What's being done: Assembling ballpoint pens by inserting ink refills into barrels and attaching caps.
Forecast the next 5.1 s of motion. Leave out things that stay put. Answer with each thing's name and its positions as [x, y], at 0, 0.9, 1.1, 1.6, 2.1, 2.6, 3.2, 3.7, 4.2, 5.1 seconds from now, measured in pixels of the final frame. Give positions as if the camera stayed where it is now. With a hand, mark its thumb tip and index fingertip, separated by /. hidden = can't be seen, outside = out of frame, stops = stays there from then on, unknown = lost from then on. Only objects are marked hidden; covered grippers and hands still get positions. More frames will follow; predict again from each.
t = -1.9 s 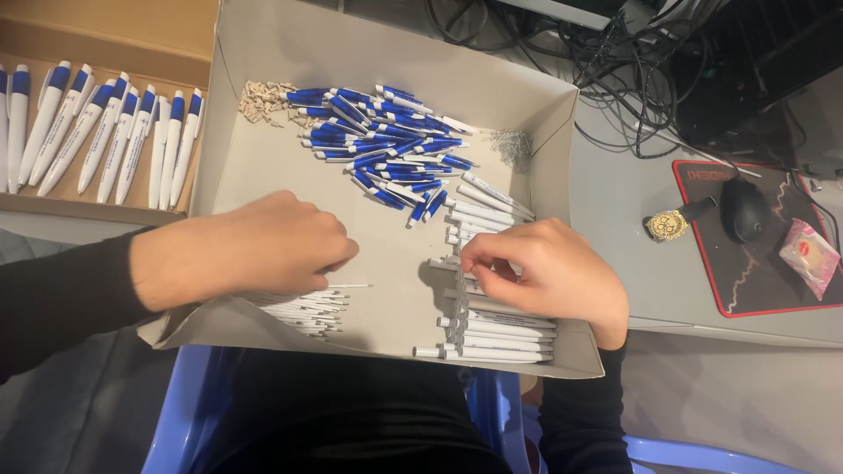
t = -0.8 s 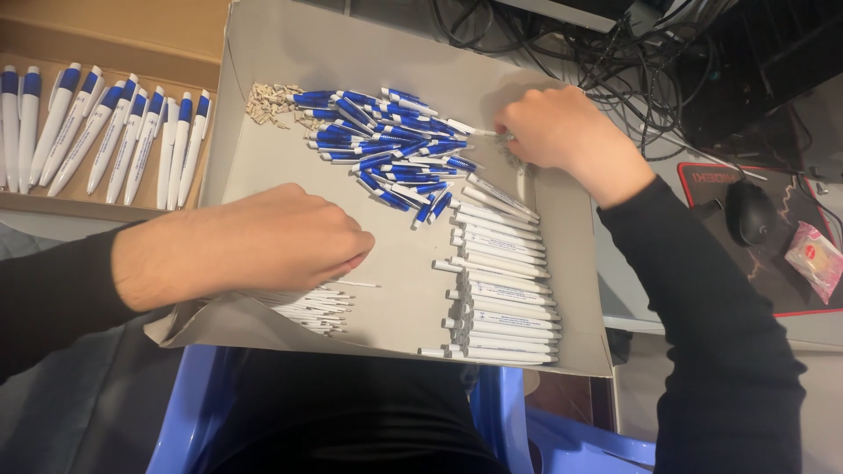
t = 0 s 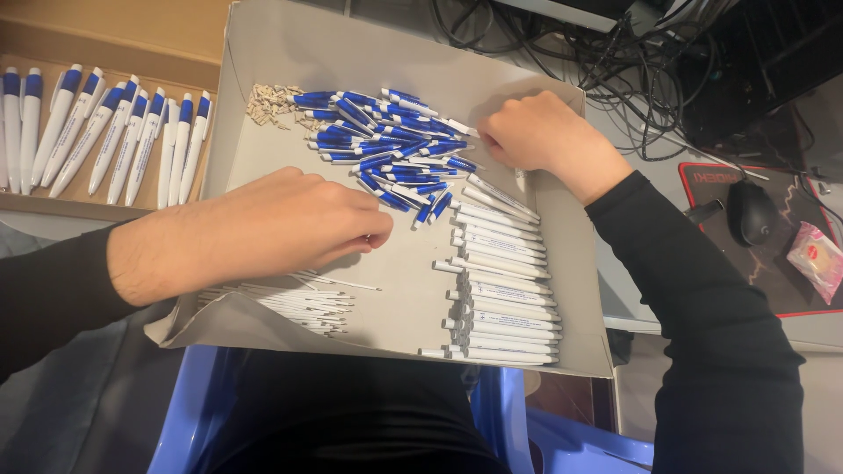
thin white ink refill: hidden hidden [358, 237] [398, 229] [407, 238] [386, 226] [376, 227] [404, 224] [402, 231] [395, 225]
small metal spring: hidden hidden hidden [454, 221] [432, 237] [437, 217] [439, 219] [440, 221] [418, 228] [409, 226]
left hand: [365, 237]/[345, 247] [273, 246]/[310, 275] [356, 243]/[367, 244] [409, 246]/[410, 238] [416, 251]/[414, 248] [410, 233]/[427, 217] [404, 223]/[365, 245] [390, 236]/[387, 241] [413, 240]/[385, 248] [396, 230]/[379, 239]
right hand: [501, 137]/[505, 146] [526, 97]/[562, 121] [533, 103]/[531, 111] [468, 218]/[459, 225] [447, 243]/[443, 243] [450, 220]/[448, 213] [457, 225]/[455, 219] [455, 227]/[452, 223] [434, 240]/[443, 209] [501, 181]/[506, 192]

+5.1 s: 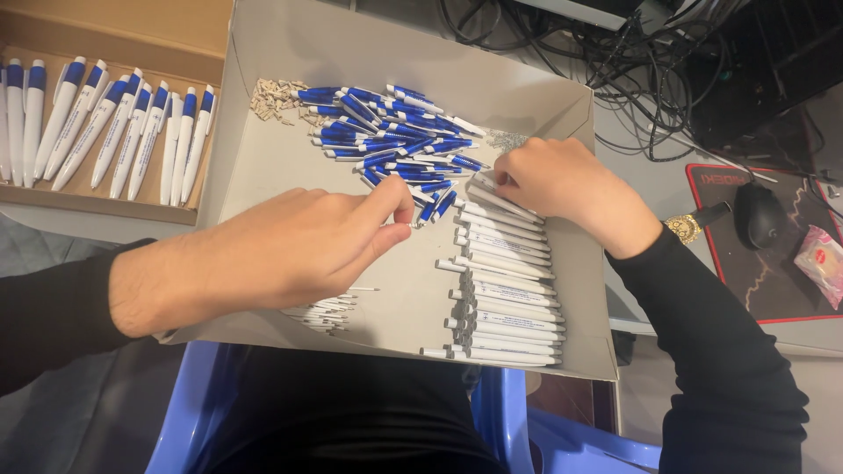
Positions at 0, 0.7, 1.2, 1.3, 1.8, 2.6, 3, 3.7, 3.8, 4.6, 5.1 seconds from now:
white pen barrel: [507, 198] [497, 244] [445, 247] [440, 249] [433, 258] [418, 268] [424, 266] [423, 264] [425, 264] [443, 261] [448, 257]
thin white ink refill: [399, 224] [406, 220] [406, 232] [412, 234] [415, 232] [449, 229] hidden hidden hidden hidden hidden
left hand: [401, 228]/[383, 238] [392, 227]/[372, 233] [388, 243]/[370, 243] [370, 248]/[370, 250] [441, 262]/[471, 202] [280, 100]/[285, 106] [275, 95]/[272, 109] [306, 110]/[315, 107] [334, 109]/[349, 99] [354, 218]/[439, 234] [443, 223]/[407, 271]
right hand: [506, 181]/[511, 192] [487, 250]/[487, 244] [454, 259]/[453, 248] [440, 261]/[444, 250] [439, 262]/[455, 267] [434, 272]/[409, 265] [432, 273]/[414, 265] [433, 269]/[416, 263] [434, 269]/[416, 263] [443, 264]/[427, 252] [445, 264]/[430, 252]

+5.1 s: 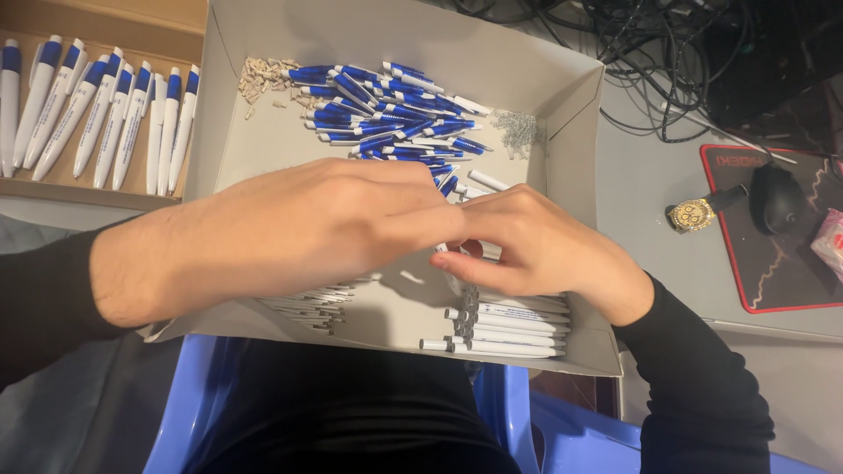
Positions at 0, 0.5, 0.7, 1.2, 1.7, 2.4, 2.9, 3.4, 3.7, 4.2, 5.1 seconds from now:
white pen barrel: [441, 252] [439, 257] [439, 255] [438, 260] [443, 232] [455, 216] [467, 207] [451, 202] [447, 208] [457, 219] [446, 222]
small beige plastic pen insert: hidden hidden hidden hidden [453, 203] [467, 193] [469, 175] [433, 191] hidden hidden hidden
blue and white pen cap: hidden hidden hidden hidden hidden hidden hidden [397, 181] [409, 195] [408, 210] [349, 211]
left hand: [435, 215]/[396, 267] [348, 219]/[447, 240] [354, 220]/[448, 241] [377, 229]/[442, 250] [421, 192]/[428, 177] [381, 190]/[393, 180] [380, 170]/[391, 159] [375, 187]/[388, 170] [389, 204]/[396, 191] [424, 229]/[430, 216] [369, 230]/[377, 225]
right hand: [439, 259]/[422, 246] [437, 259]/[422, 243] [437, 260]/[423, 246] [437, 263]/[422, 248] [444, 231]/[463, 239] [466, 214]/[442, 214] [468, 201]/[454, 211] [455, 209]/[443, 211] [449, 217]/[444, 220] [451, 221]/[435, 215] [504, 235]/[498, 228]

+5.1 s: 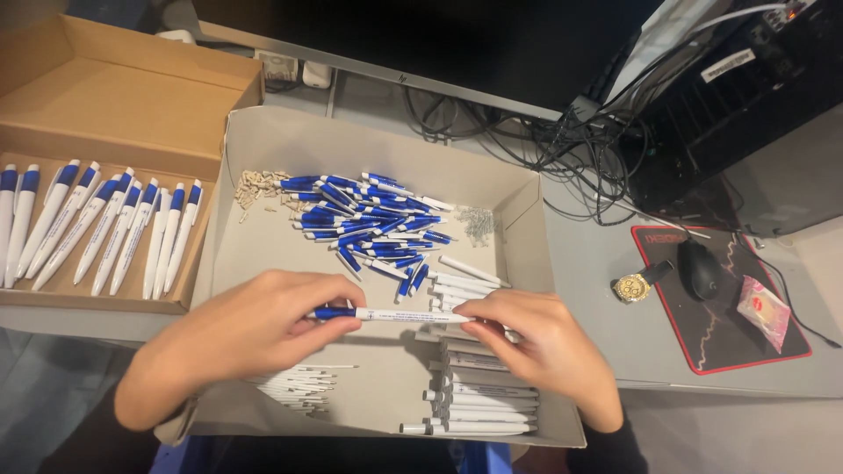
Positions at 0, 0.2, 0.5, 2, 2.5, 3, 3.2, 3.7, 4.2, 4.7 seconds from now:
white pen barrel: [419, 316] [416, 327] [405, 335] [425, 314] [424, 315] [427, 315] [427, 316] [422, 320] stops
blue and white pen cap: [336, 312] [333, 325] [335, 331] [355, 312] [353, 314] [367, 311] [364, 314] [357, 320] [359, 320] hidden
left hand: [353, 328]/[359, 320] [353, 342]/[364, 327] [347, 342]/[370, 334] [375, 320]/[381, 321] [370, 335]/[377, 311] [374, 315]/[381, 322] [373, 315]/[378, 326] [380, 332]/[388, 327] [378, 328]/[387, 325] [375, 320]/[390, 326]
right hand: [467, 326]/[462, 319] [467, 332]/[461, 335] [455, 340]/[447, 348] [478, 319]/[462, 319] [479, 321]/[462, 329] [473, 322]/[456, 326] [474, 322]/[454, 320] [474, 320]/[457, 337] [473, 323]/[456, 334] [469, 336]/[459, 327]

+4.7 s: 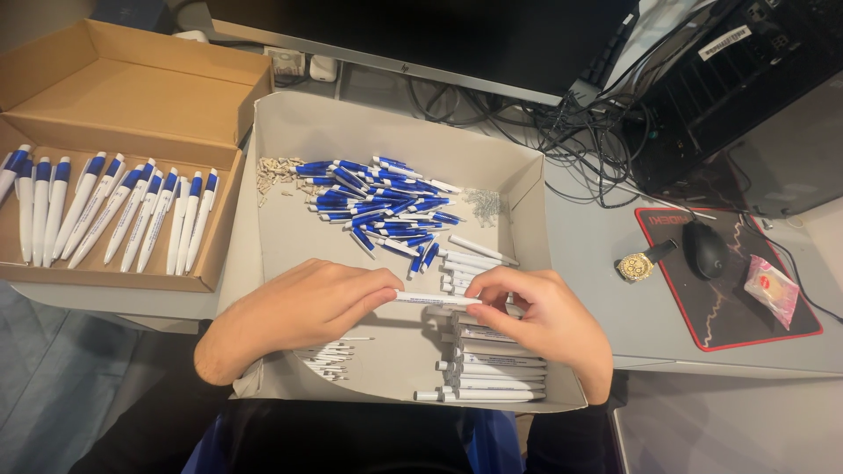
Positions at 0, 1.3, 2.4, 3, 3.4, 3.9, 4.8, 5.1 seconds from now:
left hand: [388, 293]/[401, 301] [386, 311]/[405, 295] [388, 301]/[408, 296] [392, 312]/[405, 299] [389, 310]/[404, 296] stops
right hand: [477, 310]/[467, 301] [480, 299]/[468, 313] [475, 311]/[465, 306] [474, 304]/[457, 308] [476, 302]/[461, 315] [472, 312]/[461, 307] [475, 303]/[463, 319] [477, 303]/[469, 322]

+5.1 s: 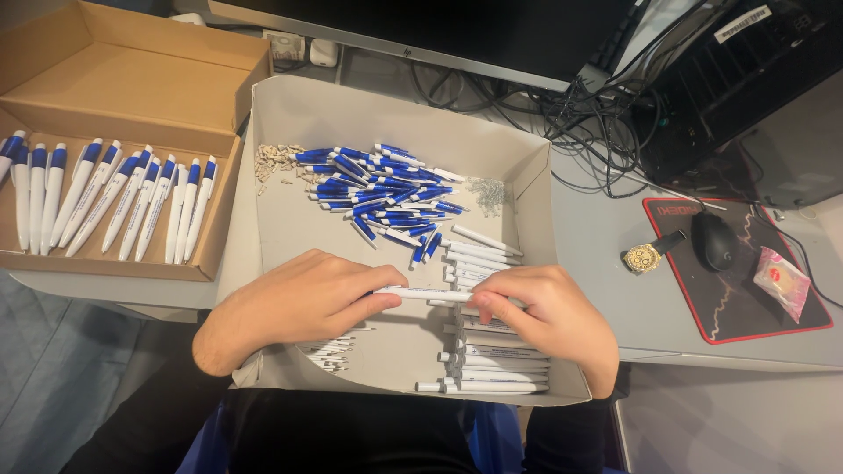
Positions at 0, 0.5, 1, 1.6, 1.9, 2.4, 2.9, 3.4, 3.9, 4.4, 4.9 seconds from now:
white pen barrel: [432, 295] [433, 299] [431, 298] [441, 284] [444, 275] [439, 279] [179, 127] [154, 200] [155, 225] [165, 227] [179, 230]
blue and white pen cap: [371, 292] [371, 294] [370, 296] [374, 281] [374, 271] [371, 269] [154, 42] [159, 135] [164, 158] [178, 168] [194, 181]
left hand: [391, 297]/[406, 291] [391, 291]/[414, 291] [393, 302]/[412, 295] [395, 294]/[415, 281] [377, 287]/[407, 270] [373, 282]/[405, 256] [163, 60]/[195, 58] [169, 144]/[154, 130] [178, 161]/[152, 149] [266, 183]/[279, 180] [307, 341]/[314, 319]
right hand: [481, 294]/[472, 314] [473, 306]/[462, 305] [475, 301]/[462, 309] [483, 287]/[469, 298] [485, 281]/[470, 291] [486, 286]/[476, 305] [488, 300]/[480, 307] [490, 301]/[484, 309] stops

